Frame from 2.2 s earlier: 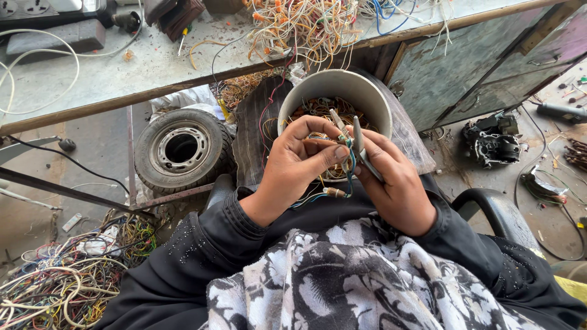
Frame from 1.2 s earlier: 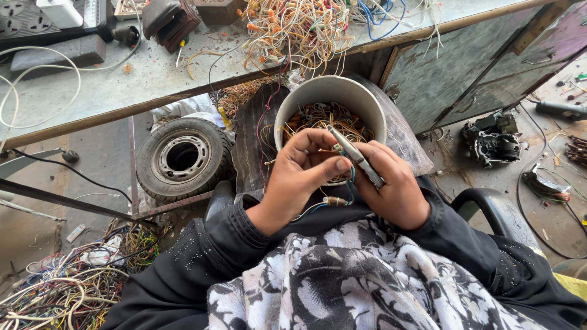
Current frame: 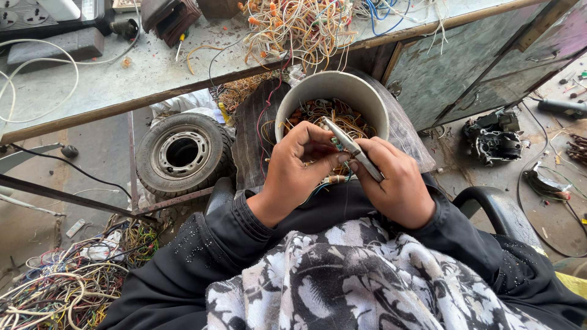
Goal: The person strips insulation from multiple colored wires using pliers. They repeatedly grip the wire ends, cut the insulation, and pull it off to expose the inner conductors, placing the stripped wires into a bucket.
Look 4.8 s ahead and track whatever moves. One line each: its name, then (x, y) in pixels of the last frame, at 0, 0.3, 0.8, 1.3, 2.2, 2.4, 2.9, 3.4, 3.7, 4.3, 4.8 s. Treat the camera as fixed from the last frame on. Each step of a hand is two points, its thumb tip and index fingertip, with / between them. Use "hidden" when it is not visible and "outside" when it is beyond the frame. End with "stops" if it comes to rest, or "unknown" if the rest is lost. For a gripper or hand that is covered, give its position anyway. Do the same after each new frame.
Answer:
metal long-nose pliers: (352, 148) (350, 143) (349, 148) (349, 148) (353, 147) (352, 151) (351, 150) (349, 162) (356, 169) (361, 162) (361, 149)
blue, green and white wire bundle: (342, 174) (337, 174) (336, 174) (329, 174) (329, 175) (333, 171) (340, 176) (336, 169) (332, 180) (345, 167) (346, 178)
small wire connector: (336, 142) (335, 137) (334, 142) (337, 146) (339, 140) (342, 146) (345, 153) (339, 166) (341, 165) (347, 163) (341, 153)
left hand: (341, 157)/(332, 140) (340, 153)/(331, 134) (338, 155)/(330, 142) (329, 155)/(329, 140) (338, 152)/(332, 144) (338, 159)/(332, 148) (343, 163)/(338, 150) (359, 174)/(348, 146) (362, 185)/(354, 156) (352, 176)/(352, 150) (346, 162)/(346, 149)
right hand: (353, 164)/(354, 144) (350, 167)/(350, 143) (350, 167)/(351, 146) (348, 171)/(349, 146) (353, 170)/(348, 144) (353, 174)/(349, 143) (349, 179)/(349, 130) (352, 178)/(353, 151) (355, 179)/(361, 157) (352, 177)/(355, 166) (358, 159)/(357, 129)

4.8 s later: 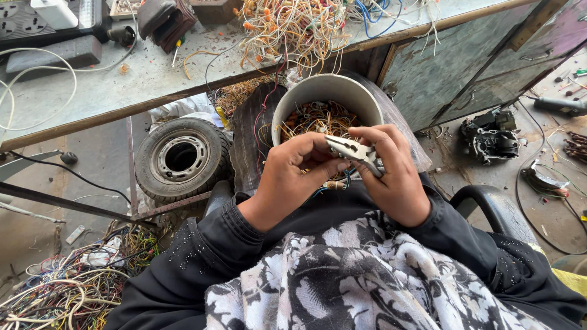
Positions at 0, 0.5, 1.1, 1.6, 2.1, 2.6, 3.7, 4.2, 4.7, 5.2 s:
metal long-nose pliers: (357, 152) (351, 150) (350, 152) (346, 149) (340, 146) (341, 149) (359, 144) (392, 133) (435, 118) (431, 122)
blue, green and white wire bundle: (342, 181) (340, 185) (339, 187) (339, 183) (341, 179) (341, 181) (341, 178) (365, 176) (387, 170) (384, 172)
small wire connector: (336, 157) (331, 148) (328, 148) (326, 148) (319, 145) (318, 147) (321, 145) (313, 132) (307, 128) hidden
left hand: (341, 165)/(341, 152) (338, 161)/(339, 144) (337, 163)/(339, 150) (333, 159)/(334, 140) (329, 157)/(329, 138) (328, 159)/(330, 142) (332, 158)/(332, 144) (323, 143)/(326, 129) (301, 125)/(319, 106) (329, 148)/(333, 114)
right hand: (353, 162)/(352, 133) (346, 175)/(340, 149) (351, 169)/(357, 139) (351, 175)/(353, 169) (353, 184)/(342, 160) (355, 190)/(337, 164) (360, 172)/(355, 169) (370, 161)/(388, 161) (399, 144)/(415, 153) (397, 144)/(413, 153)

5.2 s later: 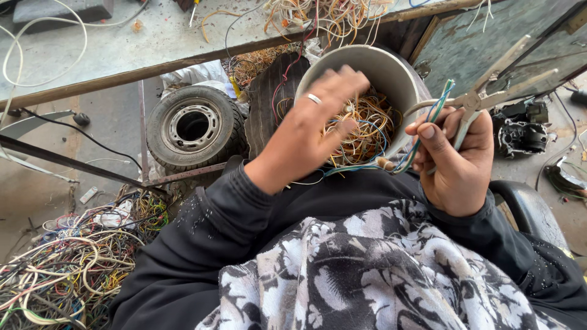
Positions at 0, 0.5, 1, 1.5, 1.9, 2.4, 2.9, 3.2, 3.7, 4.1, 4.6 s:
metal long-nose pliers: (473, 103) (448, 102) (367, 138) (372, 141) (378, 123) (378, 122) (373, 124) (373, 121) (376, 125) (383, 132) (387, 139)
blue, green and white wire bundle: (410, 156) (367, 117) (349, 127) (337, 123) (333, 123) (357, 132) (364, 137) stops
left hand: (353, 125)/(362, 86) (363, 141)/(375, 127) (357, 139)/(371, 126) (352, 120)/(365, 104) (327, 106)/(351, 81) (338, 113)/(354, 97) (348, 123)/(355, 109) (348, 125)/(356, 109) (351, 130)/(354, 111) (349, 133)/(357, 113) (352, 146)/(362, 120)
right hand: (430, 125)/(446, 137) (439, 119)/(425, 125) (380, 152)/(372, 170) (393, 171)/(363, 150) (400, 148)/(372, 135) (389, 158)/(377, 151) (370, 163)/(367, 145) (371, 162)/(373, 141) (376, 156)/(385, 140) (379, 153)/(392, 137) (383, 155)/(399, 145)

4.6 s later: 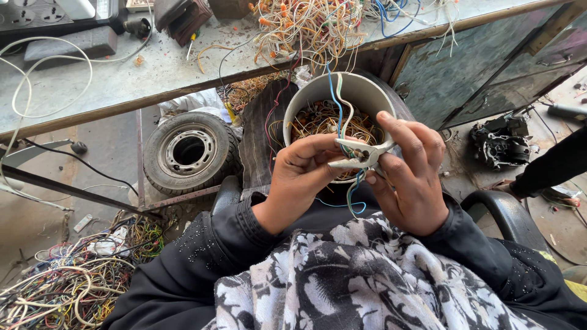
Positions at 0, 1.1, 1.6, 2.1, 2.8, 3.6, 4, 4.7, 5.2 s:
metal long-nose pliers: (371, 156) (370, 160) (362, 152) (368, 152) (370, 145) (361, 161) (362, 164) (372, 151) (366, 156)
blue, green and white wire bundle: (349, 156) (354, 165) (348, 158) (346, 148) (339, 135) (332, 129) (330, 128) (335, 132) (347, 139)
left hand: (340, 163)/(346, 140) (358, 170)/(347, 157) (351, 160)/(337, 147) (347, 156)/(343, 138) (337, 145)/(337, 118) (332, 141)/(328, 108) (331, 140)/(336, 104) (329, 144)/(327, 126) (342, 157)/(345, 134)
right hand: (368, 171)/(382, 161) (369, 167)/(377, 153) (364, 167)/(375, 151) (372, 172)/(367, 154) (380, 179)/(370, 149) (377, 185)/(360, 162) (373, 184)/(361, 163) (378, 179)/(372, 153) (374, 183)/(367, 156)

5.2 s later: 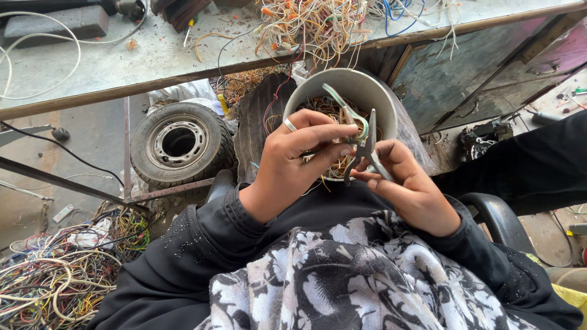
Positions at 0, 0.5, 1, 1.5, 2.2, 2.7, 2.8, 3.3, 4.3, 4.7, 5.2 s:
blue, green and white wire bundle: (351, 133) (345, 145) (341, 144) (350, 153) (347, 159) (347, 156) (347, 155) (340, 151) stops
left hand: (345, 151)/(350, 127) (349, 161)/(351, 144) (344, 153)/(336, 142) (350, 163)/(338, 152) (347, 168)/(339, 153) (344, 168)/(338, 149) (344, 165)/(338, 146) (345, 161)/(335, 144) (345, 162)/(341, 143) stops
right hand: (374, 179)/(368, 152) (378, 182)/(370, 158) (366, 176)/(363, 154) (385, 180)/(376, 155) (366, 197)/(356, 154) (377, 205)/(350, 167) (377, 206)/(350, 161) (373, 189)/(366, 180) (383, 183)/(358, 153) (363, 180)/(371, 160) (386, 186)/(382, 146)

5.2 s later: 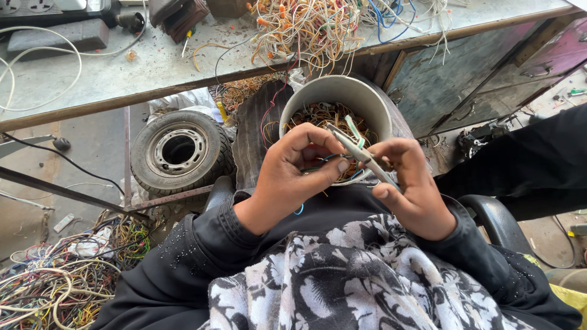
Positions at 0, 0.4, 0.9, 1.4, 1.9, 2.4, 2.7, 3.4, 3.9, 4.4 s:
metal long-nose pliers: (365, 158) (362, 153) (369, 136) (359, 145) (353, 151) (352, 154) (356, 159) (363, 162) (360, 163) (358, 160)
blue, green and white wire bundle: (336, 157) (333, 157) (328, 146) (322, 143) (326, 150) (329, 161) (330, 162) (333, 177) (326, 175) (329, 171)
left hand: (342, 166)/(335, 149) (341, 165)/(337, 146) (335, 152)/(332, 136) (332, 148)/(323, 135) (342, 154)/(332, 144) (344, 161)/(335, 151) (344, 163)/(338, 154) (353, 176)/(347, 166) (346, 174)/(344, 166) (347, 170)/(345, 161)
right hand: (380, 191)/(376, 151) (367, 176)/(362, 166) (380, 160)/(371, 155) (370, 167)/(361, 158) (356, 176)/(353, 165) (354, 180)/(352, 171) (349, 182)/(356, 155) (355, 180)/(353, 169) (355, 190)/(349, 152) (351, 184)/(345, 167)

